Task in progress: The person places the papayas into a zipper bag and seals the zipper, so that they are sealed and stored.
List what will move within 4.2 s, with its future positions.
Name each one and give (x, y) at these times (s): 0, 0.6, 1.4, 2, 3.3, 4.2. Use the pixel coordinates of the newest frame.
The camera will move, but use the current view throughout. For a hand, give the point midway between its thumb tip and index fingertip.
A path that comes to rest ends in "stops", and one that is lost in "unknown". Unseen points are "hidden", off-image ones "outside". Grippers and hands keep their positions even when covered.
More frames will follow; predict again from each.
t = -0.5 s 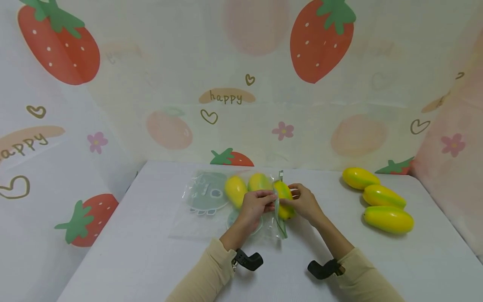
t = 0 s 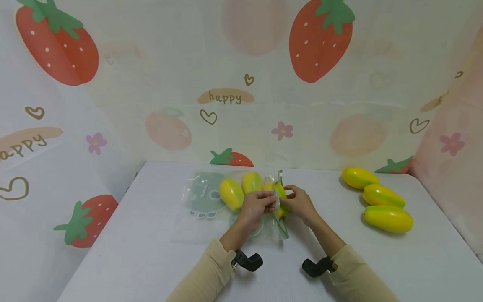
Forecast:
yellow-green papaya: (253, 185) (246, 186) stops
yellow-green papaya: (276, 198) (269, 193) (265, 189) stops
right hand: (275, 191) (273, 188) (278, 185) (294, 175) (321, 169) (340, 171)

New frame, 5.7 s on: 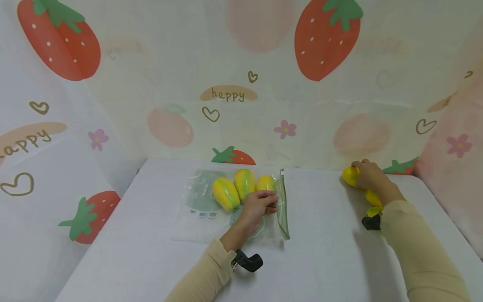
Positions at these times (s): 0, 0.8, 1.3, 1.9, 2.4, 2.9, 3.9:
yellow-green papaya: (358, 177) (349, 172) (342, 174) (335, 183) (328, 185) (321, 185) (306, 191)
right hand: (343, 173) (336, 170) (331, 172) (324, 175) (319, 175) (315, 175) (303, 180)

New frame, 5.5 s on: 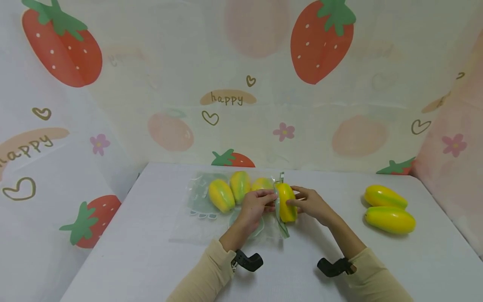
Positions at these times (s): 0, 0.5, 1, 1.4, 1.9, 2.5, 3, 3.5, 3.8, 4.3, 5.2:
yellow-green papaya: (221, 195) (214, 197) (210, 198) (206, 200) stops
yellow-green papaya: (240, 186) (233, 187) (229, 188) (224, 188) stops
yellow-green papaya: (262, 189) (254, 190) (250, 190) (245, 189) stops
yellow-green papaya: (285, 202) (279, 198) (272, 193) (266, 188) stops
right hand: (281, 191) (277, 188) (276, 188) (273, 187) (275, 190) (283, 188) (300, 188) (319, 187) (330, 188) (348, 191) (372, 207)

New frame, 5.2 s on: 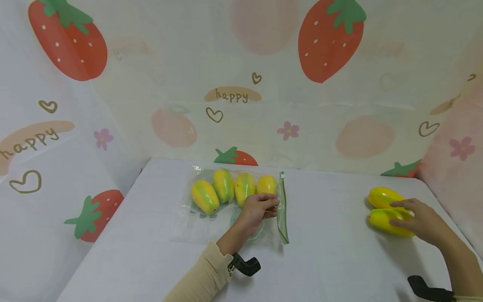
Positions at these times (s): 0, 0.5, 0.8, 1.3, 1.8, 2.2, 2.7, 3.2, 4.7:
yellow-green papaya: (393, 221) (393, 221) (392, 220) (391, 220) (388, 223) (383, 226) (376, 225) (355, 220) (305, 213)
right hand: (376, 209) (377, 216) (377, 216) (377, 215) (376, 219) (372, 221) (363, 219) (344, 211) (300, 201)

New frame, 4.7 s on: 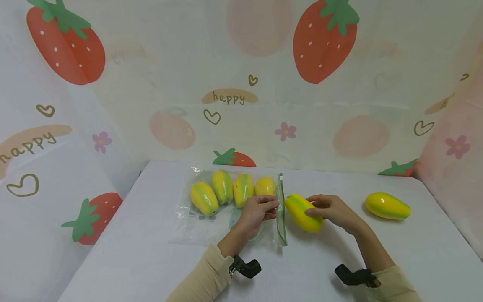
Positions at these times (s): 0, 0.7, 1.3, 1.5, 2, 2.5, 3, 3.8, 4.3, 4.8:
yellow-green papaya: (303, 213) (294, 215) (287, 218) (284, 217) (276, 221) (269, 222) stops
right hand: (298, 201) (287, 202) (280, 205) (280, 207) (281, 211) (278, 211) (277, 211) (312, 193) (339, 188) (357, 186)

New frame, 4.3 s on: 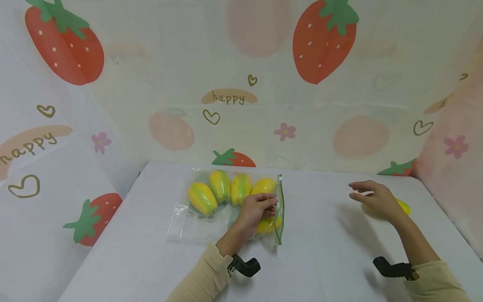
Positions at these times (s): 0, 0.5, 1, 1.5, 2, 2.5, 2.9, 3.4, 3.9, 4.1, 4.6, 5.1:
yellow-green papaya: (389, 206) (389, 206) (389, 206) (385, 205) (384, 202) (384, 201) (384, 201) (384, 200) (365, 207) (357, 207) (341, 210) (325, 215)
right hand: (339, 188) (356, 186) (371, 189) (372, 199) (374, 200) (374, 199) (374, 199) (372, 198) (352, 201) (345, 202) (331, 204) (315, 209)

